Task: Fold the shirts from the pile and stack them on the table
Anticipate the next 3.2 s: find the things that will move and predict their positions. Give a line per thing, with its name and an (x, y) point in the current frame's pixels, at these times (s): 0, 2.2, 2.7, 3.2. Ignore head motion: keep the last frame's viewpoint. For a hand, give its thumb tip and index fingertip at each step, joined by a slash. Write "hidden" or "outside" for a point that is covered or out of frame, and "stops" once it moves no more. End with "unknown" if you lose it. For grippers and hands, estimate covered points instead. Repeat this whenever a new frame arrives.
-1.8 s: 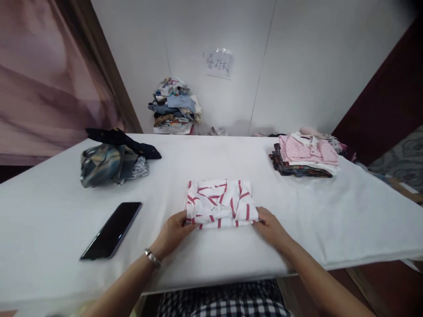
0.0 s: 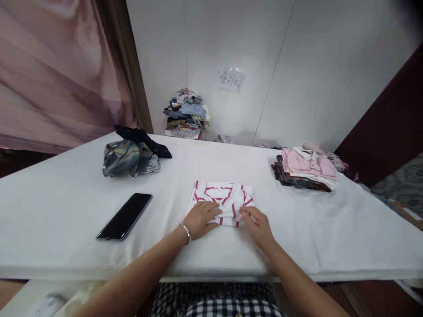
white shirt with red stripes: (223, 203) (306, 158) (302, 161) (319, 163)
right hand: (241, 215)/(236, 211) (304, 158)/(306, 153) (311, 153)/(308, 159) (271, 184)/(269, 177)

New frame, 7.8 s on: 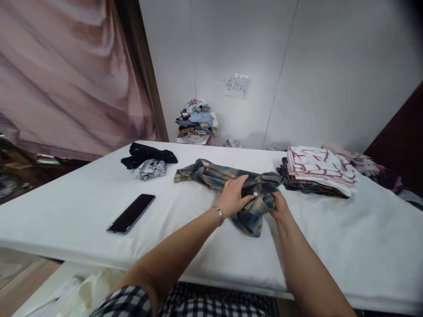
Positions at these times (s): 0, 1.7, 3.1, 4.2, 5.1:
blue and yellow plaid shirt: (233, 187) (236, 183) (219, 189) (220, 197) (218, 198)
left hand: (249, 195)/(248, 177) (214, 189)/(218, 184) (232, 202)/(240, 197) (194, 168)/(194, 165) (155, 198)/(157, 192)
right hand: (265, 187)/(263, 183) (264, 190)/(276, 180) (256, 232)/(268, 207) (240, 226)/(229, 215) (280, 219)/(277, 223)

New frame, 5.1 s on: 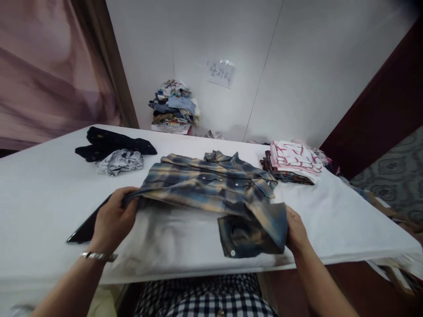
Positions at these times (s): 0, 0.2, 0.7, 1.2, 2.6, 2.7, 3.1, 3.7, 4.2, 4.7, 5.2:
blue and yellow plaid shirt: (215, 192) (210, 194) (209, 172) (220, 121) (206, 177) (204, 176) (203, 178) (199, 176) (197, 179) (200, 178) (210, 186)
left hand: (138, 197)/(139, 189) (135, 202)/(139, 194) (164, 152)/(168, 154) (130, 118)/(133, 115) unknown
right hand: (274, 207)/(270, 211) (259, 246)/(246, 230) unknown

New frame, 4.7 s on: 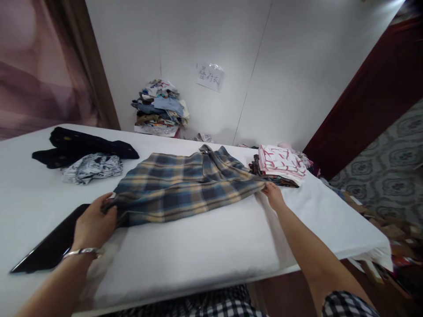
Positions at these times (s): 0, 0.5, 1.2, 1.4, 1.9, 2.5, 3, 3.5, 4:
blue and yellow plaid shirt: (186, 186) (197, 193) (202, 191) (202, 191) (201, 188) (203, 190) (194, 192) stops
left hand: (115, 204)/(109, 193) (123, 211)/(115, 214) (126, 198)/(125, 200) (125, 199)/(123, 204) (194, 176)/(195, 173) (220, 167)/(221, 167) (177, 156)/(178, 154) (145, 206)/(154, 205) (138, 220)/(148, 220)
right hand: (266, 181)/(263, 184) (270, 197)/(272, 202) (271, 197)/(272, 204) (270, 196)/(271, 203) (269, 198)/(269, 198) (270, 199)/(268, 197) (271, 199)/(268, 196) (269, 204)/(264, 193) (264, 207)/(257, 202)

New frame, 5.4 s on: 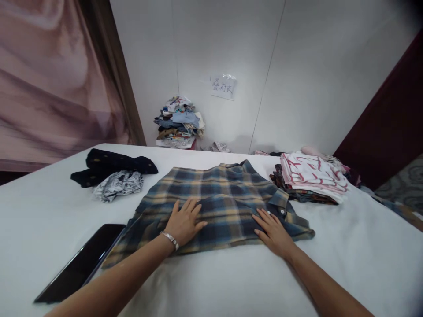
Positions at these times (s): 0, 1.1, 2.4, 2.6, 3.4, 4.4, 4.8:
blue and yellow plaid shirt: (211, 210) (208, 211) (208, 214) (205, 216) (217, 210) (212, 219) (211, 222)
left hand: (202, 220)/(200, 206) (197, 220)/(193, 205) (198, 219)/(195, 206) (196, 197)/(194, 194) (195, 169)/(198, 170) (171, 204)/(180, 203) (160, 212)/(164, 216)
right hand: (256, 230)/(251, 217) (251, 171)/(248, 170) (255, 181)/(251, 181) (252, 205)/(248, 204) (256, 130)/(257, 130) (295, 178)/(291, 183) (298, 198)/(291, 201)

